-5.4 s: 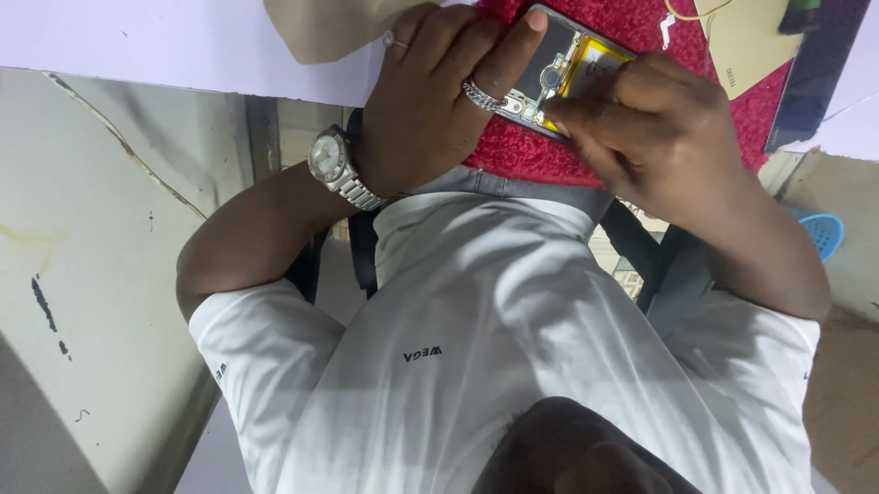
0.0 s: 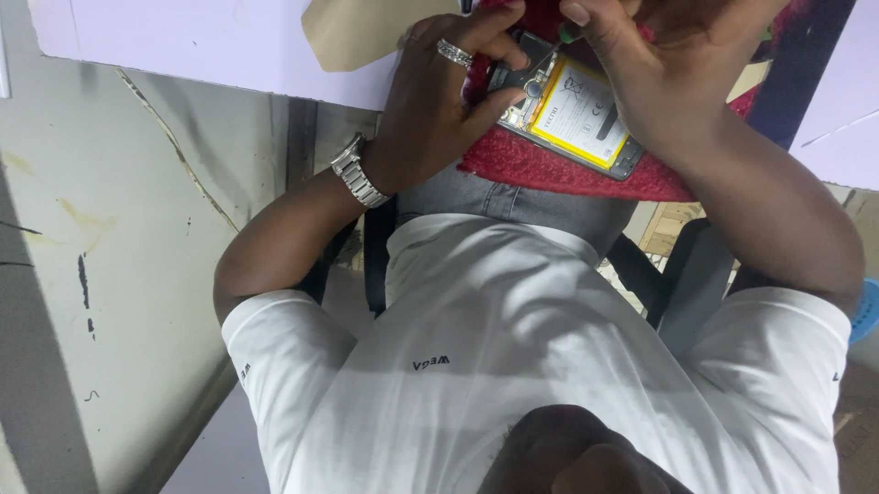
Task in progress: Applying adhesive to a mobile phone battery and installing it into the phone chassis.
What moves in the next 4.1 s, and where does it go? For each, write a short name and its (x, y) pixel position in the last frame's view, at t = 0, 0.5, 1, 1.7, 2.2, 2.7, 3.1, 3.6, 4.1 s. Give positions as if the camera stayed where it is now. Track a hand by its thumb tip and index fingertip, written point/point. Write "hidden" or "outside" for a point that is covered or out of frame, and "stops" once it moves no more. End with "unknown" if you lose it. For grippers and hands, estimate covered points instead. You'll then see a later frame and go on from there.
green-handled screwdriver: hidden (632, 51) (613, 58) (573, 102) (571, 105) (569, 107) (568, 114) (578, 113) (576, 108)
open phone with yellow-edged battery: (566, 107) (560, 106) (559, 108) (555, 103) (546, 120) (552, 106) stops
left hand: (520, 91)/(510, 12) (516, 73)/(523, 28) (519, 74)/(526, 21) (513, 72)/(524, 27) (506, 70)/(523, 48) (496, 62)/(527, 51) (494, 64)/(528, 41) stops

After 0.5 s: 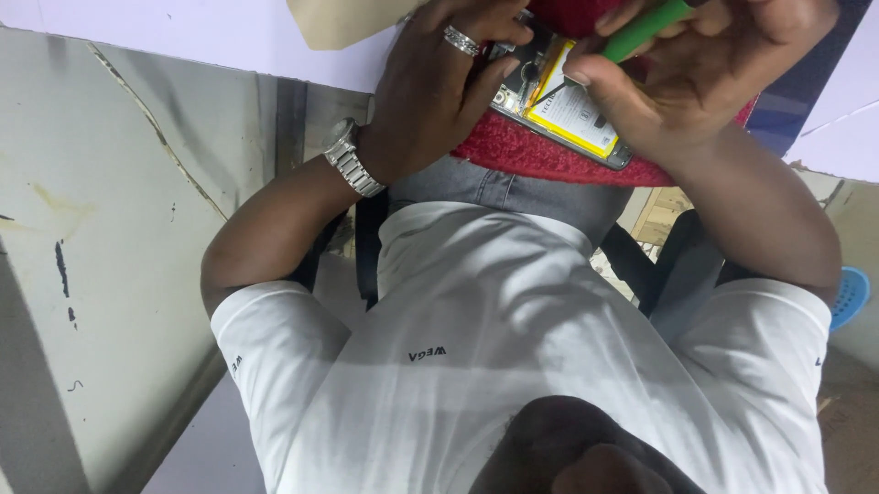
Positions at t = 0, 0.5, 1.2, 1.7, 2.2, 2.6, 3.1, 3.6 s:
green-handled screwdriver: (635, 36) (614, 43) (572, 89) (569, 92) (567, 95) (566, 102) (576, 100) (574, 96)
open phone with yellow-edged battery: (558, 93) (556, 95) (553, 89) (543, 108) (549, 92) stops
left hand: (512, 57)/(520, 9) (516, 58)/(524, 1) (509, 56)/(521, 7) (502, 53)/(520, 30) (491, 45)/(524, 33) (490, 47)/(526, 23) stops
right hand: (577, 61)/outside (556, 77)/outside (560, 136)/(631, 60) (546, 135)/(526, 79) (538, 116)/(546, 56) (543, 131)/(558, 60) (543, 129)/(561, 79) (555, 114)/(541, 62)

